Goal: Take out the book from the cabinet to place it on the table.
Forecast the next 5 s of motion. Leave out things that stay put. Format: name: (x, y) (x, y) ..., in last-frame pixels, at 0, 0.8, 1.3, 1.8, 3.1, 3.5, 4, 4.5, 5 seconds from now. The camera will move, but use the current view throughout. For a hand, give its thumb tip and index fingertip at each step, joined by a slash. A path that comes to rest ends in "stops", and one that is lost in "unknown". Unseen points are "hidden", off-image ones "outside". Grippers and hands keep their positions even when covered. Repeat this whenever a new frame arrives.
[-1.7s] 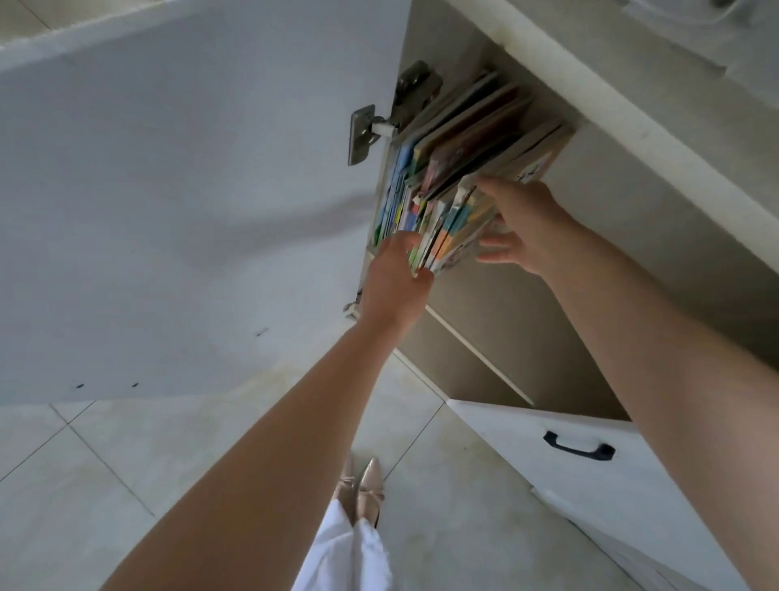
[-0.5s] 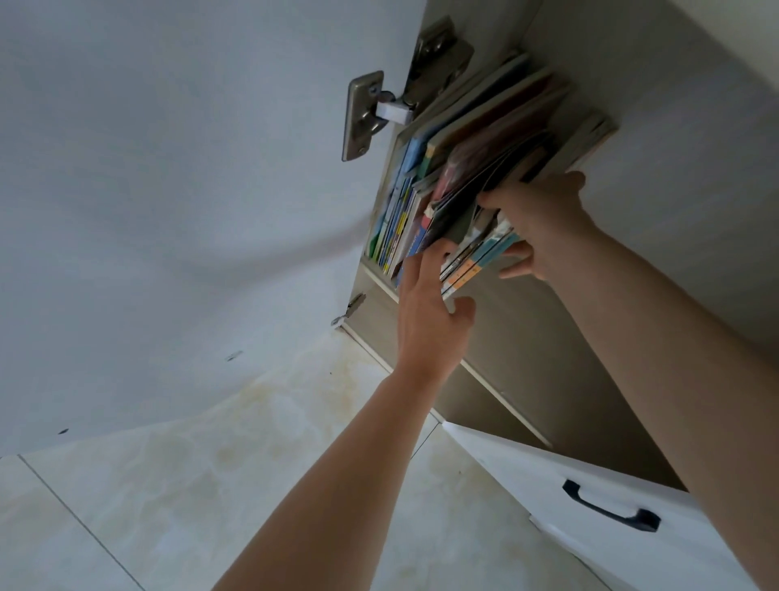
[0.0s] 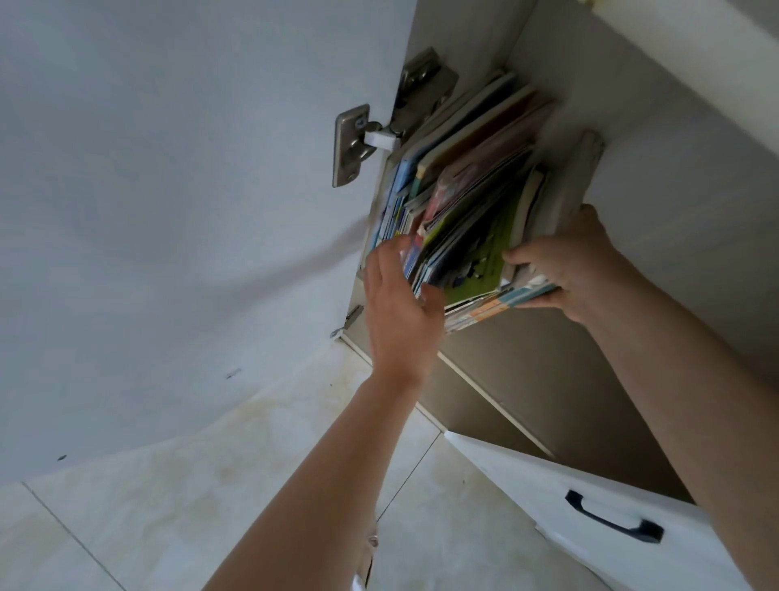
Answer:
stack of books with orange Chinese textbook cover: (526, 244) (504, 232) (477, 279) (476, 310) (487, 456) outside hidden hidden hidden
left hand: (423, 288)/(411, 240) (478, 290)/(446, 253) (459, 338)/(426, 304) (432, 351)/(410, 295) (400, 531)/(376, 427) outside unknown
right hand: (502, 258)/(543, 228) (476, 250)/(505, 224) (480, 253)/(491, 270) (513, 331)/(511, 294) (552, 526)/(571, 433) outside unknown

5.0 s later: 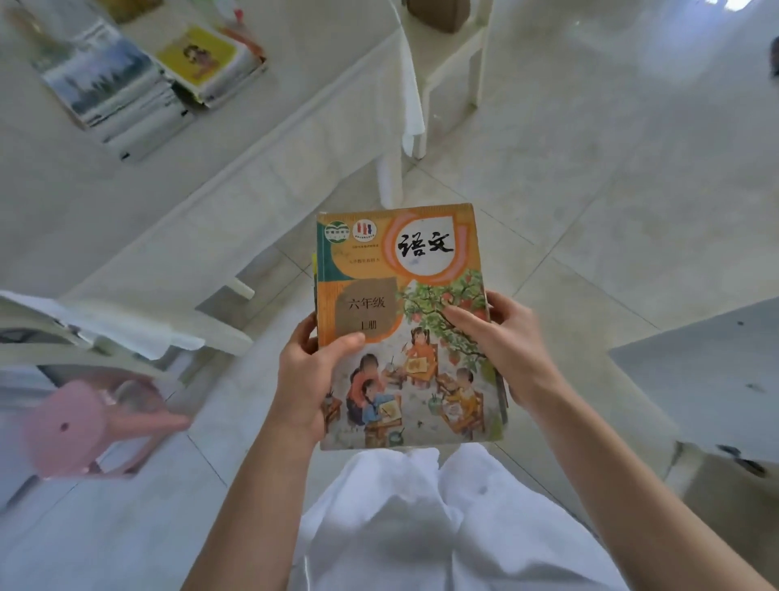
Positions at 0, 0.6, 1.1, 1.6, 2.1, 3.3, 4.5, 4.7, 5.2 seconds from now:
stack of books with orange Chinese textbook cover: (407, 327) (340, 244) (304, 173) (275, 133) (268, 140) (282, 155) (242, 123) (236, 121) (229, 119)
left hand: (362, 336)/(345, 315) (275, 192)/(257, 183) (234, 89)/(213, 84) (205, 54)/(177, 46) (219, 62)/(190, 53) (209, 64)/(195, 83) (172, 42)/(147, 53) (177, 30)/(138, 48) (174, 33)/(133, 38)
right hand: (442, 310)/(450, 301) (329, 156)/(335, 147) (275, 56)/(284, 49) (238, 16)/outside (239, 19)/(242, 12) (261, 52)/(256, 45) (202, 11)/(207, 5) (191, 11)/outside (189, 3)/outside

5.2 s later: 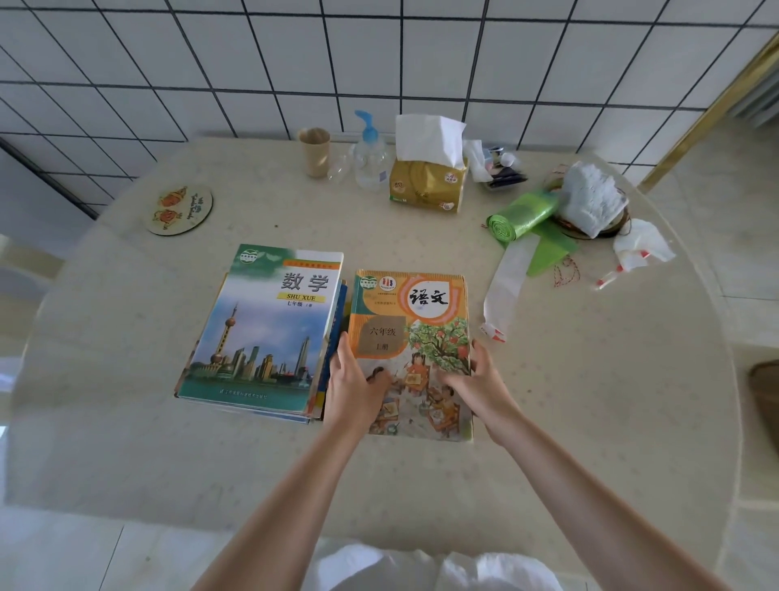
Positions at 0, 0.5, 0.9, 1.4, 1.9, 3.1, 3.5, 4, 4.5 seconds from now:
stack of books with orange Chinese textbook cover: (409, 351) (406, 340) (403, 332) (403, 332) (403, 332) hidden hidden hidden hidden
left hand: (385, 367)/(342, 328) (377, 403)/(355, 360) (402, 446)/(412, 409) outside/(484, 580) outside unknown
right hand: (432, 367)/(460, 335) (449, 422)/(476, 384) (460, 477)/(498, 441) outside outside unknown

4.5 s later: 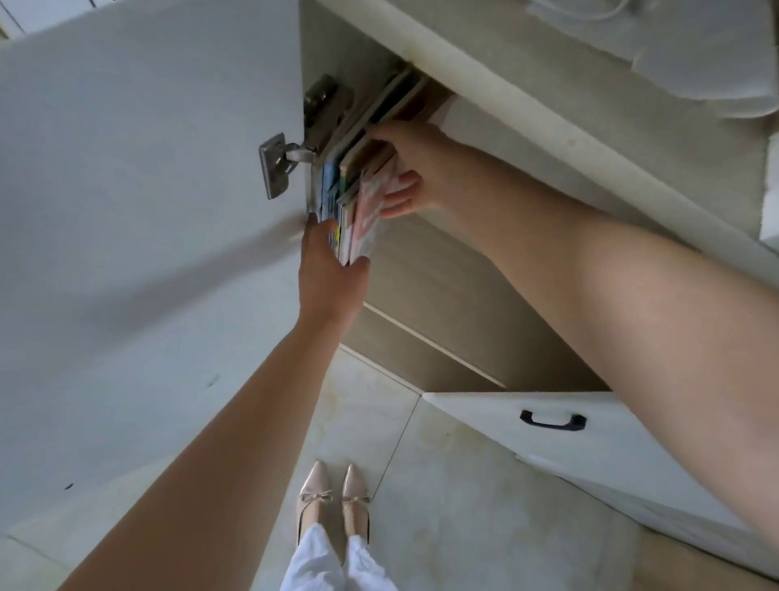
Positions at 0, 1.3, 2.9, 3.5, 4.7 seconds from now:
stack of books with red English textbook cover: (360, 183) (411, 217) (387, 312) (358, 423) outside
left hand: (359, 263)/(335, 214) (393, 256)/(354, 228) (330, 361)/(320, 336) outside/(286, 552) unknown
right hand: (356, 139)/(375, 155) (387, 179)/(435, 167) (410, 312)/(398, 280) (443, 503)/(426, 435) unknown

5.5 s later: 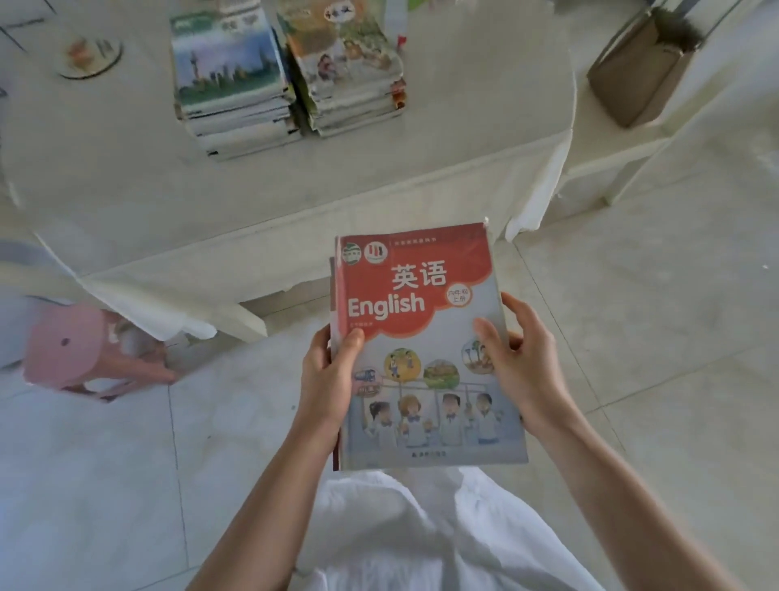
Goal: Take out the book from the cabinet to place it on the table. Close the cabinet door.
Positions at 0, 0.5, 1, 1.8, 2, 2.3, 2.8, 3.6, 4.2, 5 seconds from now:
stack of books with red English textbook cover: (426, 345) (379, 236) (326, 161) (339, 144) (349, 142) (347, 152) (346, 154) (346, 98) (356, 68) (343, 67)
left hand: (362, 328)/(358, 322) (317, 204)/(316, 208) (262, 118)/(250, 124) (289, 121)/(267, 103) (291, 120)/(262, 76) (299, 116)/(274, 97) (297, 120)/(281, 111) (293, 71)/(281, 51) (308, 10)/(307, 18) (305, 9)/(281, 5)
right hand: (477, 317)/(493, 291) (404, 171)/(414, 143) (339, 87)/(353, 53) (361, 93)/(360, 56) (363, 112)/(364, 89) (356, 107)/(354, 88) (358, 105)/(353, 79) (366, 36)/(359, 12) outside (353, 0)/outside

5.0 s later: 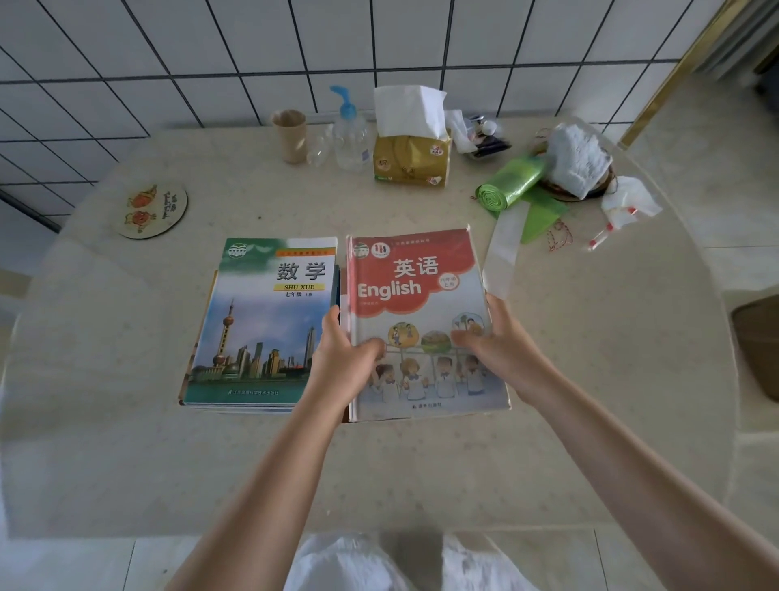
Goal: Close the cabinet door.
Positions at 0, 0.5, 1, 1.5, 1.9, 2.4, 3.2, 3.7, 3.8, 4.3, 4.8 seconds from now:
stack of books with red English textbook cover: (422, 323) (420, 318) (412, 306) (412, 306) (412, 306) hidden hidden hidden hidden hidden hidden
left hand: (381, 337)/(355, 306) (393, 348)/(365, 305) (446, 424)/(458, 382) outside outside outside unknown
right hand: (452, 334)/(469, 300) (468, 351)/(479, 311) (502, 467)/(533, 433) outside outside unknown

